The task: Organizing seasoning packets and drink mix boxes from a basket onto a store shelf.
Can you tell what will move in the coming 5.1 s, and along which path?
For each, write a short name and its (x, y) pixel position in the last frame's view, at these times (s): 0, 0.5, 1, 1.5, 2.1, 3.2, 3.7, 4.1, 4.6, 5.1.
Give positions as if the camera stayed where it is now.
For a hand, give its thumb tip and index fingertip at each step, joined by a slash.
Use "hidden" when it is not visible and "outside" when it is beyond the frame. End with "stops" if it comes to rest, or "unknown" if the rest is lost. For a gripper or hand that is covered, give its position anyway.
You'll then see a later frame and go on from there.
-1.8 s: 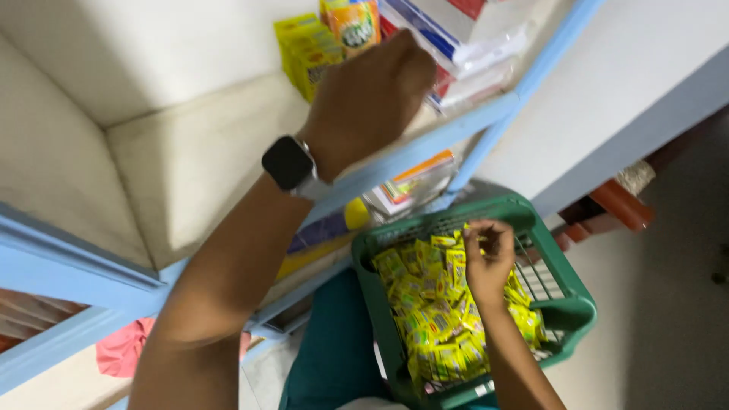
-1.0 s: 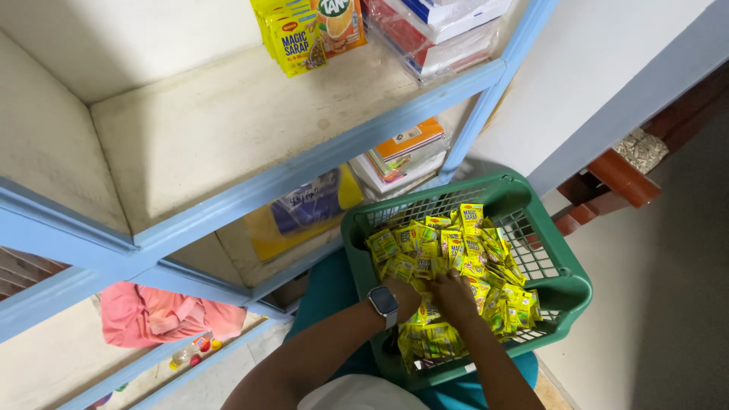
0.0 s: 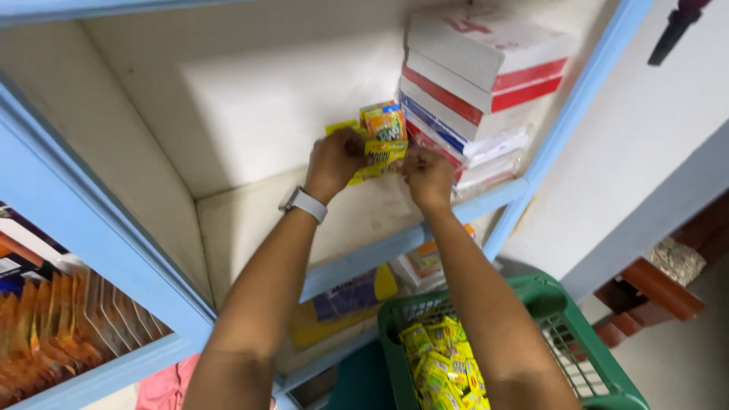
yellow Magic Sarap sachet: (385, 155) (364, 166) (365, 166) (362, 164) stops
yellow Magic Sarap sachet: hidden hidden hidden hidden hidden (343, 144) (309, 153) stops
left hand: (372, 158)/(362, 145) (357, 169)/(338, 153) (358, 170)/(336, 151) (403, 151)/(395, 145) outside/(449, 398) (331, 154)/(327, 142) (301, 159)/(294, 155) (305, 162)/(294, 158) stops
right hand: (403, 159)/(405, 159) (374, 173)/(386, 168) (376, 173)/(383, 162) (469, 277)/(474, 273) outside/(459, 398) (363, 174)/(369, 153) (312, 215)/(311, 201) stops

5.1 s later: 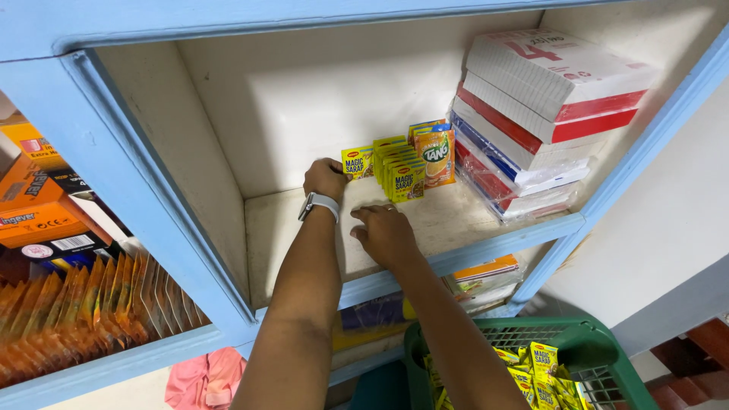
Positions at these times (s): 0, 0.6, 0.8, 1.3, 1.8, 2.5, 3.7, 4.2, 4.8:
yellow Magic Sarap sachet: (358, 163) (356, 165) (357, 166) (369, 150) (414, 162) (426, 157) (412, 159) (358, 168) (359, 163)
left hand: (352, 177)/(342, 172) (350, 175)/(339, 173) (350, 175)/(339, 174) (355, 159)/(353, 160) (400, 178)/(406, 164) (408, 176)/(407, 171) (396, 170)/(395, 155) (353, 178)/(345, 174) (355, 175)/(343, 172)
right hand: (354, 232)/(355, 215) (355, 233)/(356, 215) (354, 233)/(356, 215) (380, 193)/(384, 190) (426, 179)/(426, 175) (429, 182)/(427, 176) (419, 193)/(442, 177) (423, 192)/(439, 180) (421, 193)/(435, 182)

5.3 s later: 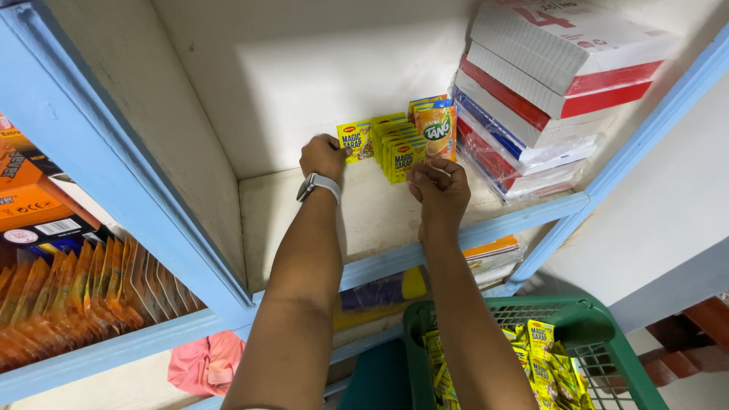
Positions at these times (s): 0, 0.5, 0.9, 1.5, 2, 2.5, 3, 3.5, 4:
yellow Magic Sarap sachet: (355, 141) (347, 138) (340, 136) (340, 136) (340, 136) hidden hidden hidden hidden
yellow Magic Sarap sachet: hidden hidden hidden (519, 360) (439, 153) (342, 141) (345, 143) (348, 142) (353, 143)
left hand: (351, 151)/(338, 150) (393, 114)/(378, 122) (516, 390)/(506, 382) (499, 361)/(503, 341) (418, 146)/(415, 139) (330, 137)/(326, 133) (336, 144)/(330, 140) (339, 144)/(328, 138) (334, 132)/(318, 125)
right hand: (418, 173)/(434, 162) (524, 293)/(536, 288) outside (517, 392)/(518, 387) (454, 204)/(459, 176) (375, 214)/(378, 190) (355, 220)/(363, 187) (348, 223)/(361, 190) (370, 206)/(375, 187)

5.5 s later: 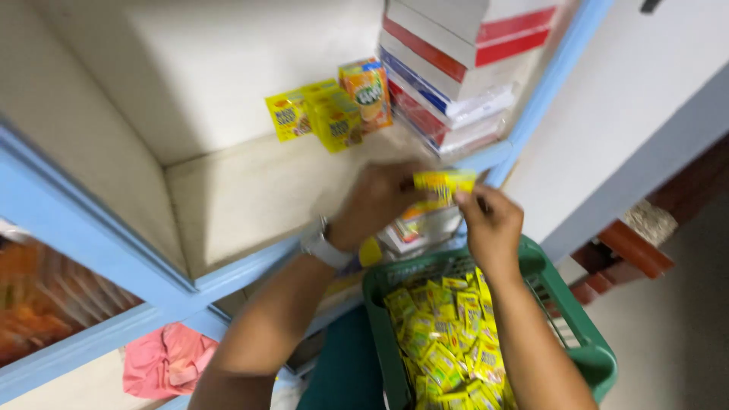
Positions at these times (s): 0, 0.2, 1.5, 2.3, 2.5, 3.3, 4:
yellow Magic Sarap sachet: (442, 190) (364, 86) (300, 123) stops
left hand: (431, 197)/(434, 173) (354, 90)/(349, 73) (290, 126)/(281, 123) (291, 129)/(280, 125) (290, 128)/(280, 126) (293, 130)/(280, 128) (296, 95)/(271, 89)
right hand: (458, 196)/(457, 195) (382, 100)/(382, 101) (340, 148)/(360, 120) (345, 148)/(357, 120) (345, 145)/(357, 120) (340, 147)/(359, 121) (370, 141)/(398, 124)

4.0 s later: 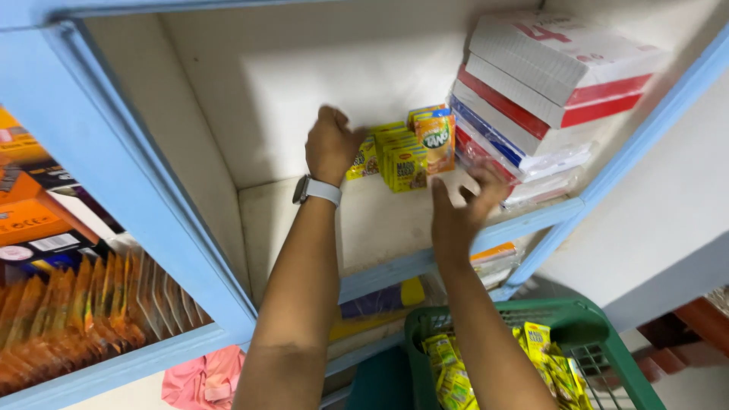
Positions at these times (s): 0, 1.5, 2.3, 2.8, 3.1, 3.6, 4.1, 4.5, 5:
yellow Magic Sarap sachet: hidden (511, 409) (533, 257) (395, 163) (370, 162) stops
left hand: (366, 132)/(342, 125) (498, 403)/(491, 392) (508, 245)/(508, 228) (386, 160)/(379, 152) (363, 165)/(354, 162) (377, 169)/(349, 150) (380, 170)/(347, 148) (382, 174)/(346, 147) (380, 178)/(342, 146)
right hand: (436, 186)/(471, 173) outside (528, 272)/(540, 271) (417, 185)/(419, 166) (405, 192)/(412, 172) (404, 197)/(413, 172) (404, 199)/(415, 171) stops

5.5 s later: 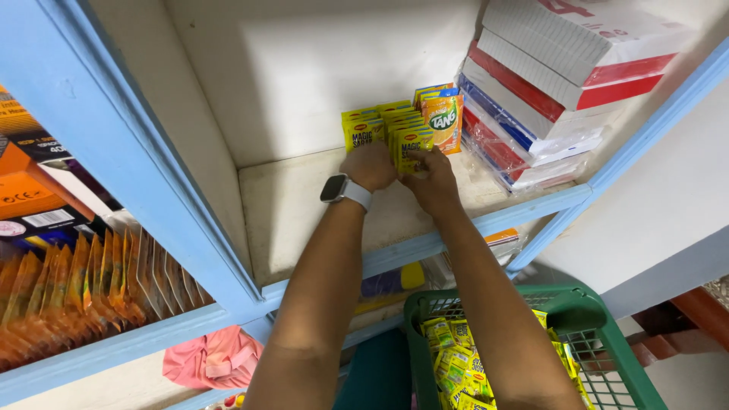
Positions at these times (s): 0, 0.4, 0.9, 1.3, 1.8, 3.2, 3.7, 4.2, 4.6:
yellow Magic Sarap sachet: hidden hidden hidden hidden hidden (509, 328) (436, 153) (367, 157) (364, 146)
left hand: (394, 157)/(385, 151) (398, 172)/(387, 164) (399, 172)/(387, 165) (398, 172)/(384, 162) (421, 167)/(399, 159) (496, 333)/(494, 322) (417, 162)/(420, 143) (361, 166)/(357, 144) (362, 156)/(349, 137)
right hand: (400, 177)/(408, 152) (404, 174)/(414, 151) (403, 174)/(414, 148) (402, 175)/(415, 148) (478, 201)/(487, 182) (515, 343)/(524, 338) (445, 173)/(457, 164) (403, 168)/(407, 158) (399, 175)/(408, 158)

